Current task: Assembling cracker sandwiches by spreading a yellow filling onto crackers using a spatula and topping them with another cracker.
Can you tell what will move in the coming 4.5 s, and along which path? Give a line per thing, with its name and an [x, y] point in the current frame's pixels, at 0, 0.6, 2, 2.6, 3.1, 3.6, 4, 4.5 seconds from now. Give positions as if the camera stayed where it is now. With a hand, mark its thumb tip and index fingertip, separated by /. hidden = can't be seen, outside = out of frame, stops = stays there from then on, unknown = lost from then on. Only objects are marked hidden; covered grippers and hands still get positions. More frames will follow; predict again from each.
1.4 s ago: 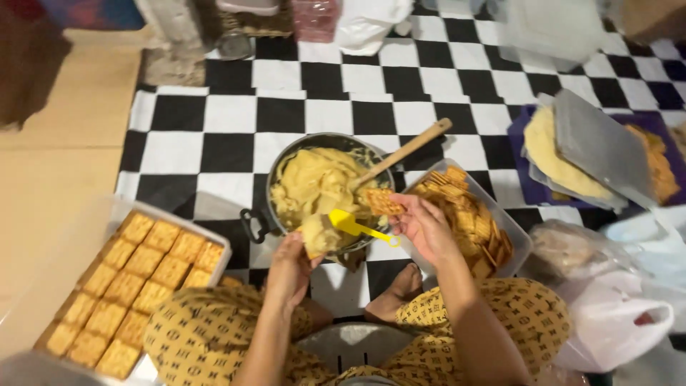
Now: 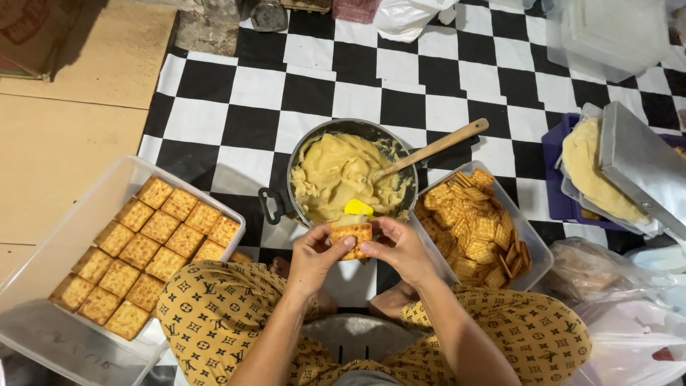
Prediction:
yellow plastic spatula: [360, 209] [360, 209] [378, 199] [355, 226] [359, 224] [366, 218] [369, 212] [377, 204]
cracker spread with yellow filling: [350, 233] [350, 231] [322, 221] [326, 229] [330, 228] [335, 225] [339, 219] [347, 204]
square golden cracker: [350, 240] [351, 240] [328, 224] [329, 233] [333, 233] [338, 230] [342, 222] [350, 208]
left hand: [354, 240]/[344, 227] [353, 239]/[342, 227] [338, 225]/[320, 220] [337, 236]/[328, 219] [339, 238]/[332, 217] [340, 235]/[333, 217] [342, 231]/[336, 213] [355, 214]/[343, 194]
right hand: [356, 250]/[363, 226] [353, 249]/[365, 231] [376, 213]/[378, 204] [359, 229]/[372, 237] [363, 228]/[377, 236] [370, 221]/[382, 229] [373, 215]/[383, 223] [382, 206]/[388, 219]

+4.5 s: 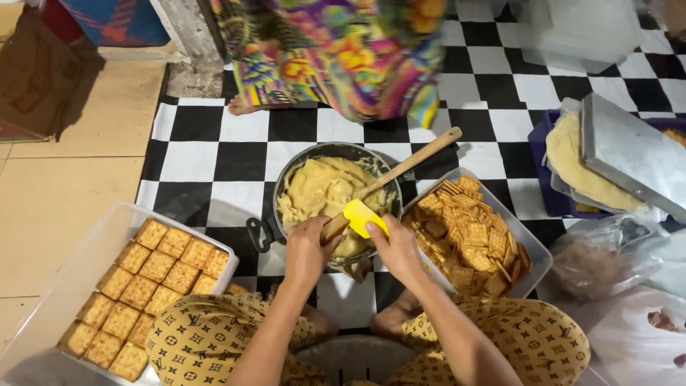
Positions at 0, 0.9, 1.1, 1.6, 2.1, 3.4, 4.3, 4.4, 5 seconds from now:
yellow plastic spatula: [368, 221] [363, 228] [378, 221] [397, 235] [350, 235] [387, 223] [390, 224] [397, 224] [359, 231]
cracker spread with yellow filling: [333, 225] [332, 231] [338, 228] [321, 229] [323, 238] [329, 236] [329, 230] [330, 231] [327, 236]
square golden cracker: [337, 228] [335, 235] [340, 232] [325, 234] [326, 243] stops
left hand: [342, 233]/[328, 216] [343, 239]/[333, 226] [345, 237]/[332, 225] [337, 235]/[324, 222] [333, 245]/[328, 227] [342, 246]/[331, 234] [336, 238]/[329, 223] stops
right hand: [368, 224]/[377, 235] [366, 232]/[376, 237] [378, 225]/[389, 231] [398, 234]/[410, 239] [351, 237]/[366, 239] [386, 225]/[399, 234] [391, 224]/[400, 232] [398, 227]/[403, 237] [359, 230]/[371, 238]

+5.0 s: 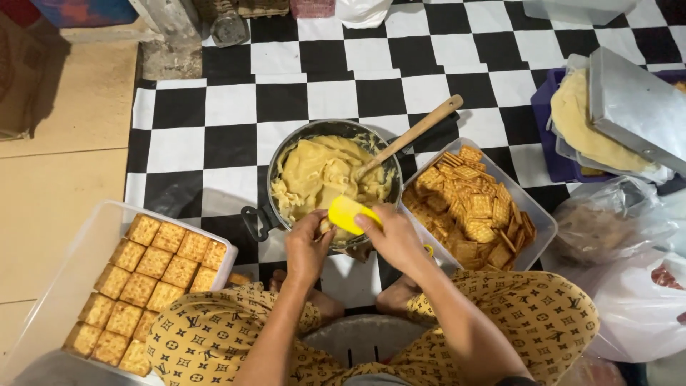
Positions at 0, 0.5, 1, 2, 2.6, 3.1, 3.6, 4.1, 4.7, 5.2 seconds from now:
yellow plastic spatula: [356, 217] [402, 206] [360, 212] [404, 205] [348, 221] [393, 202] [398, 198] [351, 216] [409, 209] [345, 223]
square golden cracker: [327, 227] [314, 220] [326, 221] [319, 223] [323, 229] [330, 224] [326, 223] [325, 227] [328, 226] [321, 230]
left hand: [335, 230]/[327, 214] [326, 216]/[309, 211] [335, 230]/[323, 217] [337, 222]/[323, 213] [335, 227]/[324, 210] [338, 222]/[325, 212] [335, 227]/[321, 217] [332, 229]/[325, 211] [344, 226]/[327, 213] [336, 229]/[327, 213]
right hand: [355, 217]/[369, 223] [401, 207]/[409, 217] [361, 214]/[376, 223] [406, 203]/[414, 215] [350, 224]/[366, 227] [392, 205]/[405, 210] [396, 200]/[410, 204] [353, 218]/[369, 222] [410, 209]/[418, 219] [347, 228]/[367, 227]

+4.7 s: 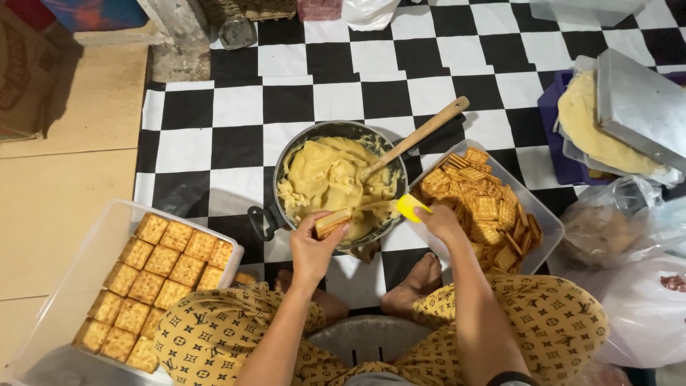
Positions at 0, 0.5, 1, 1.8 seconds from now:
yellow plastic spatula: [415, 209] [351, 224] [398, 204] [367, 211]
right hand: [416, 210]/[424, 219] [353, 228]/[373, 228] [396, 204]/[408, 213] [368, 212]/[380, 215]

